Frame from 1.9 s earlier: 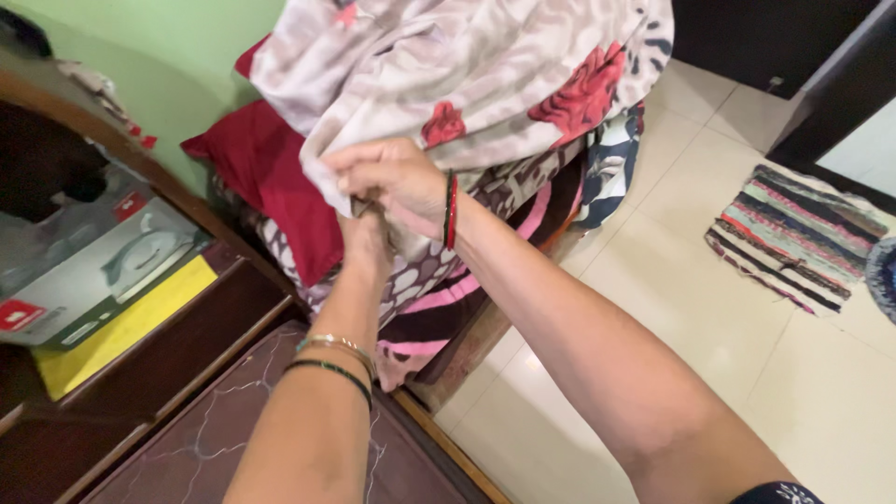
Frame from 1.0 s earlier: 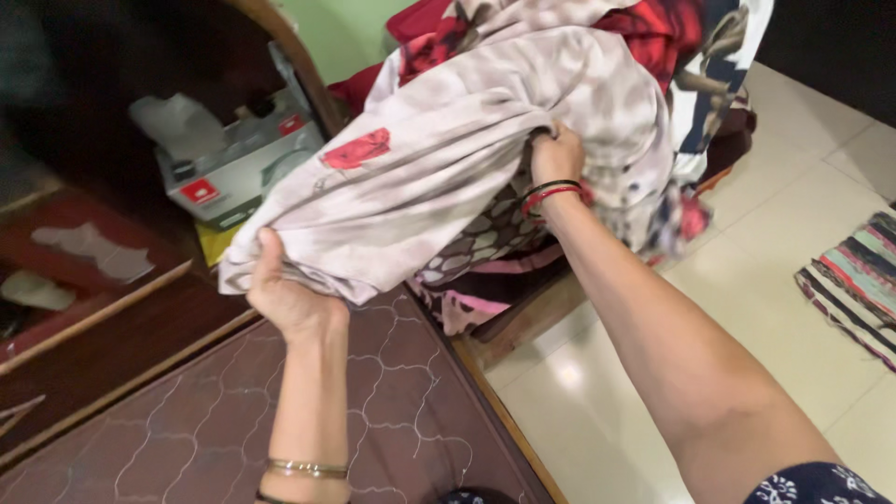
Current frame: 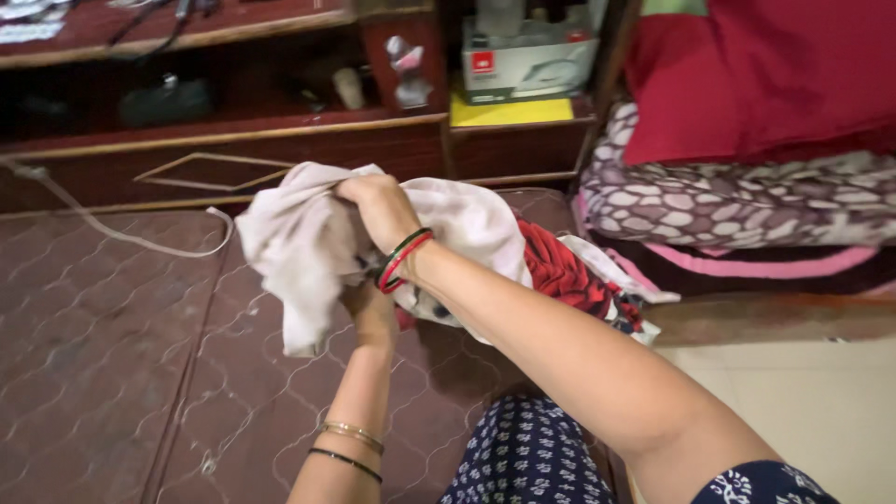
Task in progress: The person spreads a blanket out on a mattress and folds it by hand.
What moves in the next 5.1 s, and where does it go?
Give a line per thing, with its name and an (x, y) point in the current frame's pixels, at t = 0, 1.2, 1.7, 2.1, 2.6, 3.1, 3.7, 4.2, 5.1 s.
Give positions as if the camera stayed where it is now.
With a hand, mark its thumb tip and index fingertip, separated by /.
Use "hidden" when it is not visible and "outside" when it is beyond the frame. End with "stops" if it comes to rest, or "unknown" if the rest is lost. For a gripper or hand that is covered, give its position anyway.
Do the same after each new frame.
rose and checker print blanket: (455, 245) (246, 426) (330, 439) (310, 463) (295, 466) (230, 488) (215, 485) outside outside
left hand: (385, 251)/(360, 234) (76, 443)/(62, 432) (142, 490)/(115, 488) (186, 485)/(119, 492) outside (180, 479)/outside outside (28, 486)/outside outside
right hand: (344, 182)/(335, 198) (308, 397)/(320, 374) (308, 400)/(305, 380) (307, 445)/(287, 377) (266, 408)/(255, 410) (150, 413)/(129, 413) (157, 388)/(153, 370) outside/(65, 462) outside

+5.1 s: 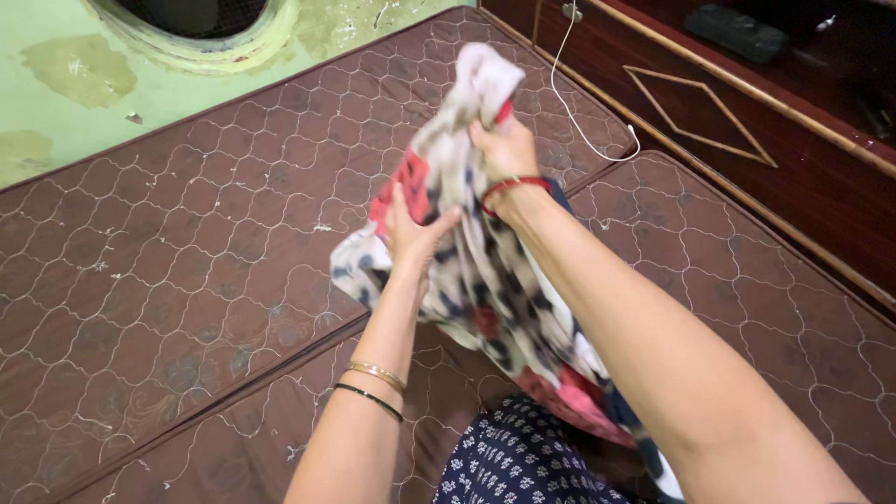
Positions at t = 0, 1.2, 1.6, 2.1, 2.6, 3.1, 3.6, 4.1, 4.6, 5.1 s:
rose and checker print blanket: (483, 266) (449, 275) (457, 279) (448, 228) (434, 246) (422, 233) (444, 240) (460, 242) (476, 226) (447, 211)
left hand: (461, 217)/(395, 186) (382, 151)/(397, 153) (408, 149)/(416, 135) (458, 202)/(397, 174) (328, 87)/(355, 85) (237, 109)/(266, 110) (289, 101)/(317, 101) (390, 98)/(406, 106) (448, 179)/(423, 164) (274, 96)/(289, 99)
right hand: (469, 122)/(470, 99) (471, 122)/(447, 142) (449, 197)/(441, 194) (466, 33)/(437, 40) (423, 166)/(415, 167) (520, 107)/(509, 117) (554, 121)/(570, 103) (466, 134)/(459, 140) (520, 88)/(502, 92) (581, 76)/(564, 82)

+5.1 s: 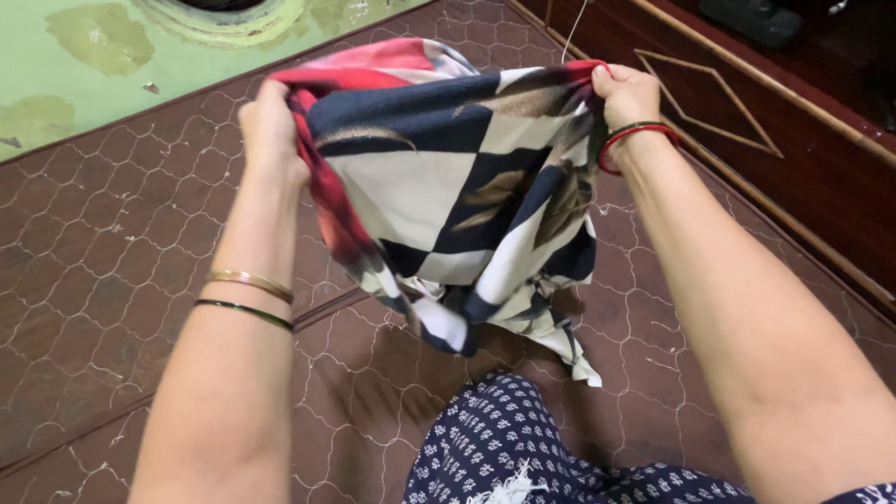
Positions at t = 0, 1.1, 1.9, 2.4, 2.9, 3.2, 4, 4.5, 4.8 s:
rose and checker print blanket: (455, 203) (441, 225) (451, 260) (459, 256) (458, 252) (474, 229) (478, 234) (487, 230) (490, 210)
left hand: (283, 85)/(298, 87) (254, 135)/(231, 110) (384, 133)/(385, 126) (447, 192)/(449, 189) (421, 127)/(447, 139) (441, 145)/(406, 118) (469, 138)/(475, 136) (398, 136)/(403, 118) (375, 114)/(386, 105)
right hand: (596, 66)/(578, 71) (621, 129)/(619, 125) (435, 178)/(424, 162) (443, 161)/(435, 147) (481, 197)/(472, 156) (563, 128)/(554, 112) (558, 120)/(550, 118) (601, 94)/(594, 80) (667, 21)/(655, 21)

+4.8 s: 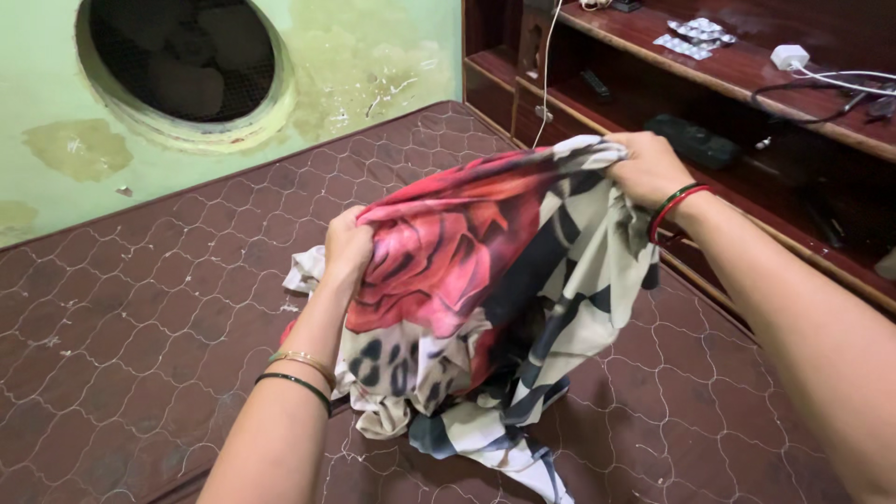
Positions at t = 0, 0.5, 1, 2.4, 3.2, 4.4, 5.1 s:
rose and checker print blanket: (469, 301) (483, 247) (468, 233) (443, 244) (448, 241) (421, 233) (414, 224)
left hand: (373, 218)/(383, 210) (381, 191)/(384, 191) (414, 189)/(400, 187) (373, 174)/(356, 145) (407, 111)/(404, 118) (355, 87)/(361, 92) (326, 79)/(322, 63)
right hand: (603, 164)/(595, 163) (627, 58)/(614, 58) (592, 92)/(590, 91) (524, 104)/(525, 97) (513, 142)/(512, 133) (423, 181)/(428, 181) (471, 117)/(472, 119)

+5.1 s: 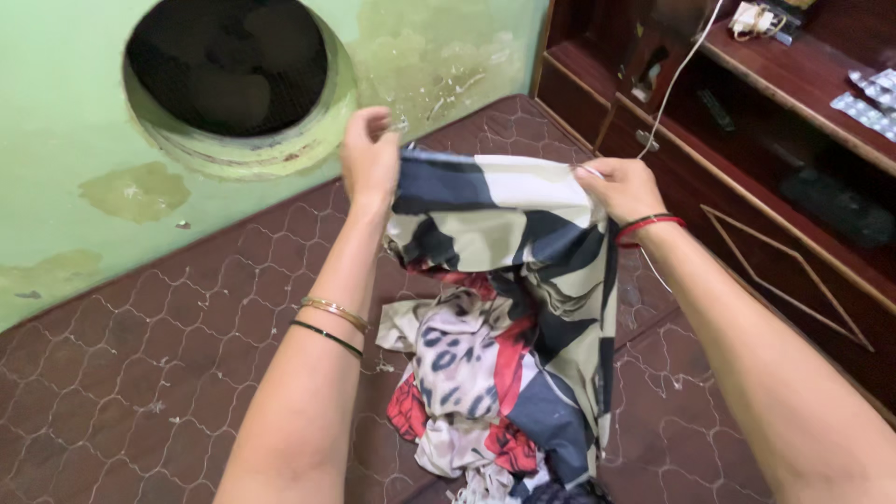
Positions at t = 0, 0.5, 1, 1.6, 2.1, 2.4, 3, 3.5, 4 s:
rose and checker print blanket: (504, 322) (510, 361) (509, 339) (515, 338) (500, 311) (519, 321) (516, 346) (511, 355) (504, 364)
left hand: (395, 132)/(388, 108) (521, 231)/(524, 214) (461, 203)/(465, 197) (472, 237)/(465, 221) (354, 226)/(363, 209) (411, 228)/(395, 220) (461, 226)/(474, 219) (502, 215)/(489, 204) (461, 212)/(461, 205)
right hand: (579, 176)/(578, 174) (529, 215)/(524, 214) (548, 200)/(538, 197) (544, 212)/(543, 197) (638, 173)/(632, 156) (696, 172)/(693, 154) (578, 215)/(564, 202) (514, 222)/(515, 212) (491, 261)/(489, 245)

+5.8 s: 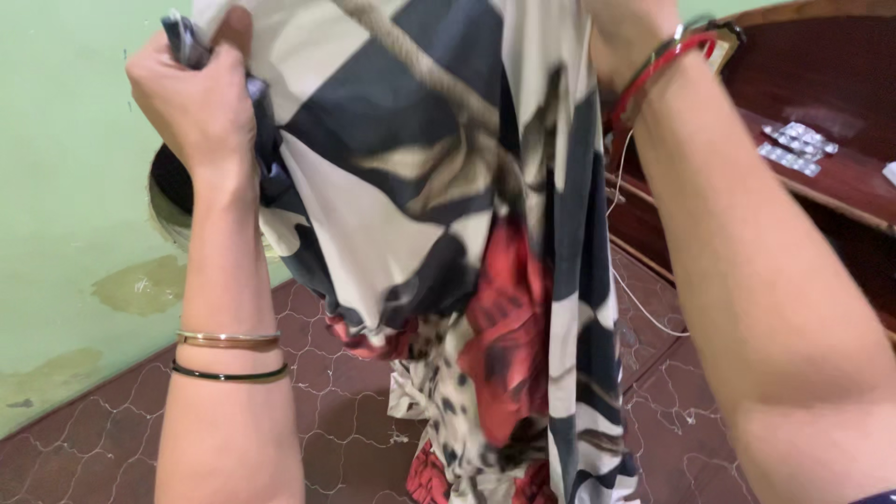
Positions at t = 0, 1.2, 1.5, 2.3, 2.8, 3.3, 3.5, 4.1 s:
rose and checker print blanket: (455, 252) (439, 326) (449, 319) (460, 323) (467, 297) (479, 271) (477, 245) (470, 299)
left hand: (231, 21)/(230, 59) (224, 173)/(213, 176) (301, 138)/(289, 143) (385, 160)/(378, 166) (357, 130)/(354, 146) (322, 92)/(319, 107) (293, 63)/(285, 78) (414, 143)/(406, 97)
right hand: outside (547, 165)/(536, 164) (513, 91)/(513, 109) (507, 172)/(502, 160) (553, 162)/(576, 161) (599, 136)/(596, 139) (634, 8)/(629, 24) (476, 133)/(470, 126)

